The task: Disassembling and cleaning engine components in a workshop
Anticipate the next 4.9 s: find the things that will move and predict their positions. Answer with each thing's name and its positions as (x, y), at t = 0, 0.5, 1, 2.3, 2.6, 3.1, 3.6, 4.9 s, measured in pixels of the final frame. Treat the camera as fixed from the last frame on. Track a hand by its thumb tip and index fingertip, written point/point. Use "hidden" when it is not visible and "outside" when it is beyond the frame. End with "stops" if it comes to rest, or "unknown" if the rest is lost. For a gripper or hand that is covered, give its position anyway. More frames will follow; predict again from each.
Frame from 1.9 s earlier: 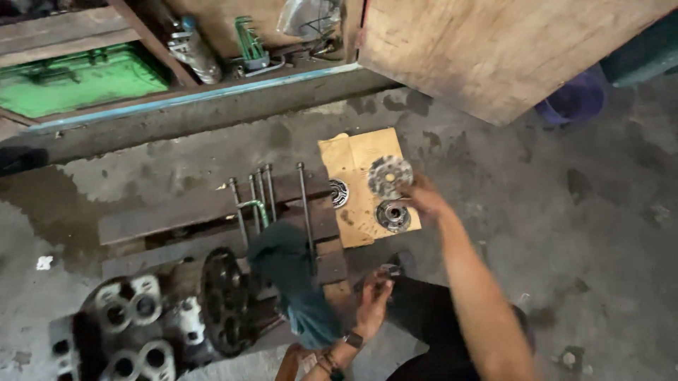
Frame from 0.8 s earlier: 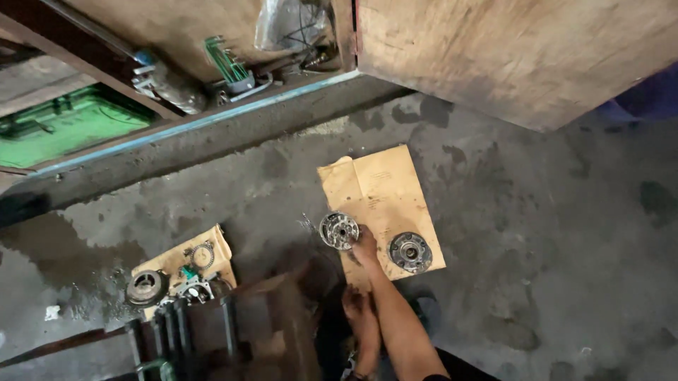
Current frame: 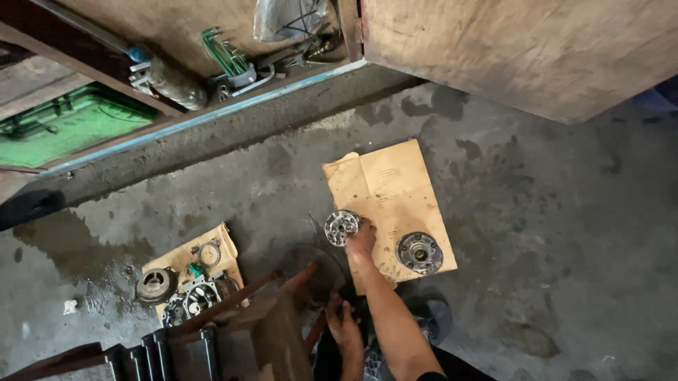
round perforated metal valve plate: (342, 228) (341, 227) (338, 222) (389, 210) (387, 209) (388, 210) (387, 212) (378, 212)
left hand: (346, 304)/(337, 294) (349, 308)/(341, 300) (352, 307)/(343, 298) (358, 310)/(351, 304) (359, 311)/(352, 302) (363, 311)/(355, 301) (364, 311)/(356, 301) (389, 317)/(382, 317)
right hand: (349, 230)/(360, 220) (347, 230)/(362, 224) (331, 238)/(352, 203) (378, 229)/(398, 195) (378, 227)/(400, 197) (379, 228)/(400, 199) (379, 230)/(403, 200) (378, 228)/(410, 203)

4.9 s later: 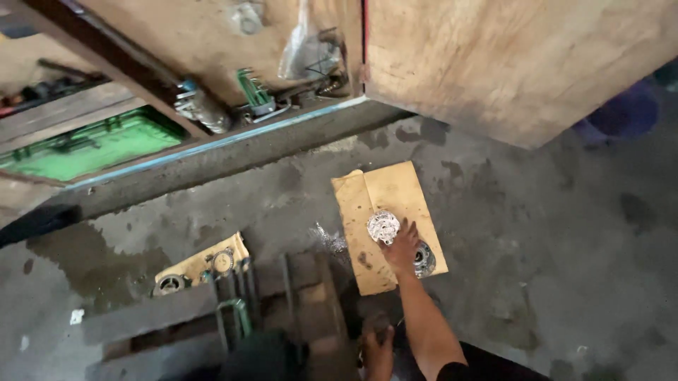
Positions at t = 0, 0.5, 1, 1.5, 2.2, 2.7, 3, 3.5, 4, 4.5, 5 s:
pair of long steel bolts: (290, 296) (290, 296) hidden hidden (272, 239) (284, 231) (261, 248) (252, 279) outside outside outside
left hand: (390, 327)/(382, 330) outside outside outside outside outside outside outside outside outside outside
right hand: (379, 242)/(407, 219) (407, 191)/(404, 198) (274, 264)/(314, 255) (275, 237)/(300, 229) (266, 226)/(291, 205) (267, 211)/(300, 189) (259, 215)/(279, 224) (251, 220)/(266, 210) (221, 335)/(219, 317) outside outside

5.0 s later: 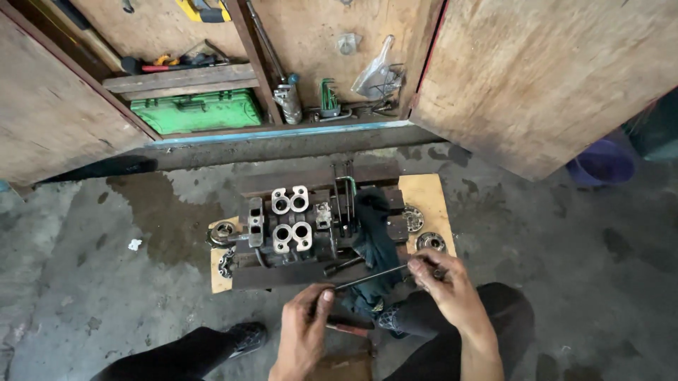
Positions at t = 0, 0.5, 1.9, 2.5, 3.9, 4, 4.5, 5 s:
pair of long steel bolts: (381, 274) (398, 264) (394, 185) (405, 224) (368, 275) (368, 272) (353, 239) (359, 229)
left hand: (331, 295)/(336, 293) (286, 293)/(285, 292) (285, 284)/(272, 267) (309, 295)/(294, 279) (318, 294)/(311, 284) (310, 290)/(306, 279) (288, 269)/(277, 247) (322, 245)/(324, 235)
right hand: (411, 265)/(409, 272) (431, 256)/(428, 265) (431, 178)/(430, 200) (453, 211)/(453, 230) (417, 261)/(413, 278) (419, 255)/(412, 273) (401, 225)/(401, 253) (392, 212)/(393, 231)

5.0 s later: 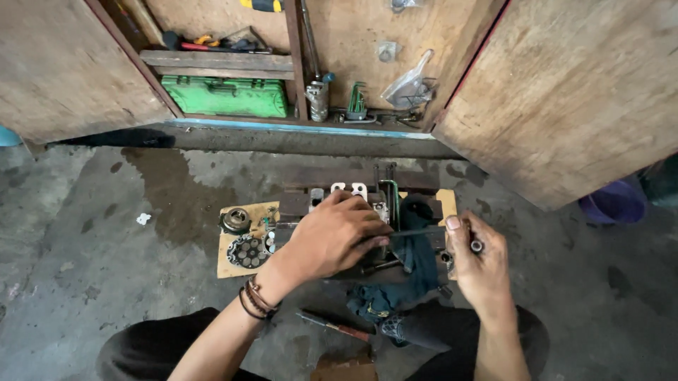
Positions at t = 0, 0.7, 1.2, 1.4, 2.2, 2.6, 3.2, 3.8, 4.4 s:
pair of long steel bolts: (418, 232) (447, 220) (485, 268) (478, 259) (464, 236) (465, 246) (461, 278) (502, 231) (442, 238)
left hand: (384, 242)/(383, 233) (394, 248)/(407, 240) (469, 290)/(461, 265) (456, 285)/(457, 271) (458, 274)/(463, 282) (452, 273)/(449, 295) (445, 287)/(438, 296) (438, 273)/(446, 255) (463, 259)/(465, 272)
right hand: (452, 220)/(448, 239) (491, 218)/(472, 214) (550, 215)/(522, 234) (506, 219)/(495, 226) (453, 243)/(449, 253) (471, 218)/(461, 231) (478, 282)/(469, 285) (511, 258)/(507, 272) (433, 303)/(423, 288)

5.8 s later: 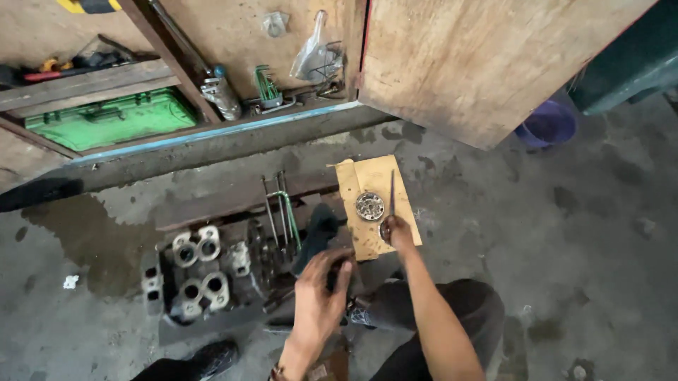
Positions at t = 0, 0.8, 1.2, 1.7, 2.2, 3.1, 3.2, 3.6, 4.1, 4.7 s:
pair of long steel bolts: (392, 199) (367, 246) (364, 248) (368, 241) hidden hidden hidden hidden hidden hidden
bunch of three long steel bolts: (279, 210) (279, 210) (279, 210) (279, 210) (279, 210) (288, 203) (286, 203) (287, 202) (281, 195) (278, 191)
left hand: (351, 266)/(352, 252) (333, 327)/(327, 318) (334, 331)/(327, 319) (340, 289)/(343, 280) (323, 344)/(307, 345) (309, 360)/(308, 351) (308, 361)/(308, 352) (311, 354)/(312, 349) (313, 351)/(315, 348) (315, 348)/(315, 341)
right hand: (391, 218)/(384, 222) (368, 261)/(367, 263) (365, 269)/(374, 257) (385, 237)/(379, 244) (359, 166)/(363, 160) (278, 175)/(283, 168) (280, 172)/(285, 169) (279, 178)/(285, 170) (278, 168)/(278, 164) (278, 166)/(280, 167)

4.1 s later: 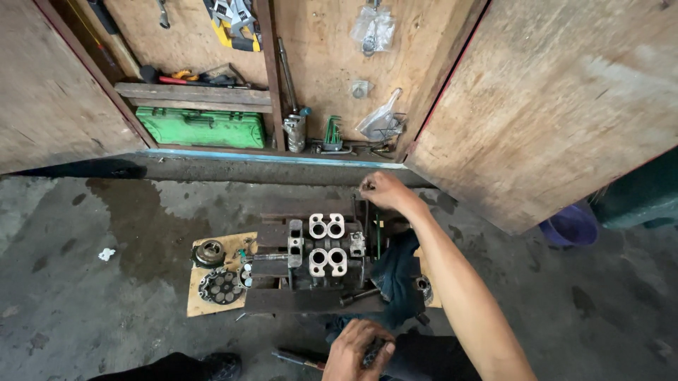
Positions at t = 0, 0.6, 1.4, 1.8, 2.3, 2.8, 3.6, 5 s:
bunch of three long steel bolts: (367, 217) (372, 212) (388, 209) (396, 205) (429, 194) (412, 277) (409, 300) (392, 288)
left hand: (392, 345)/(390, 345) (387, 346)/(386, 341) (383, 344)/(381, 341) (382, 345)/(379, 342) (385, 343)/(384, 337) (396, 313)/(376, 265) (355, 319)/(380, 307) (405, 309)/(407, 309)
right hand: (365, 196)/(363, 193) (372, 193)/(368, 195) (397, 188)/(396, 185) (414, 186)/(410, 187) (452, 191)/(444, 188) (433, 271)/(423, 262) (415, 306)/(409, 303) (408, 326)/(385, 306)

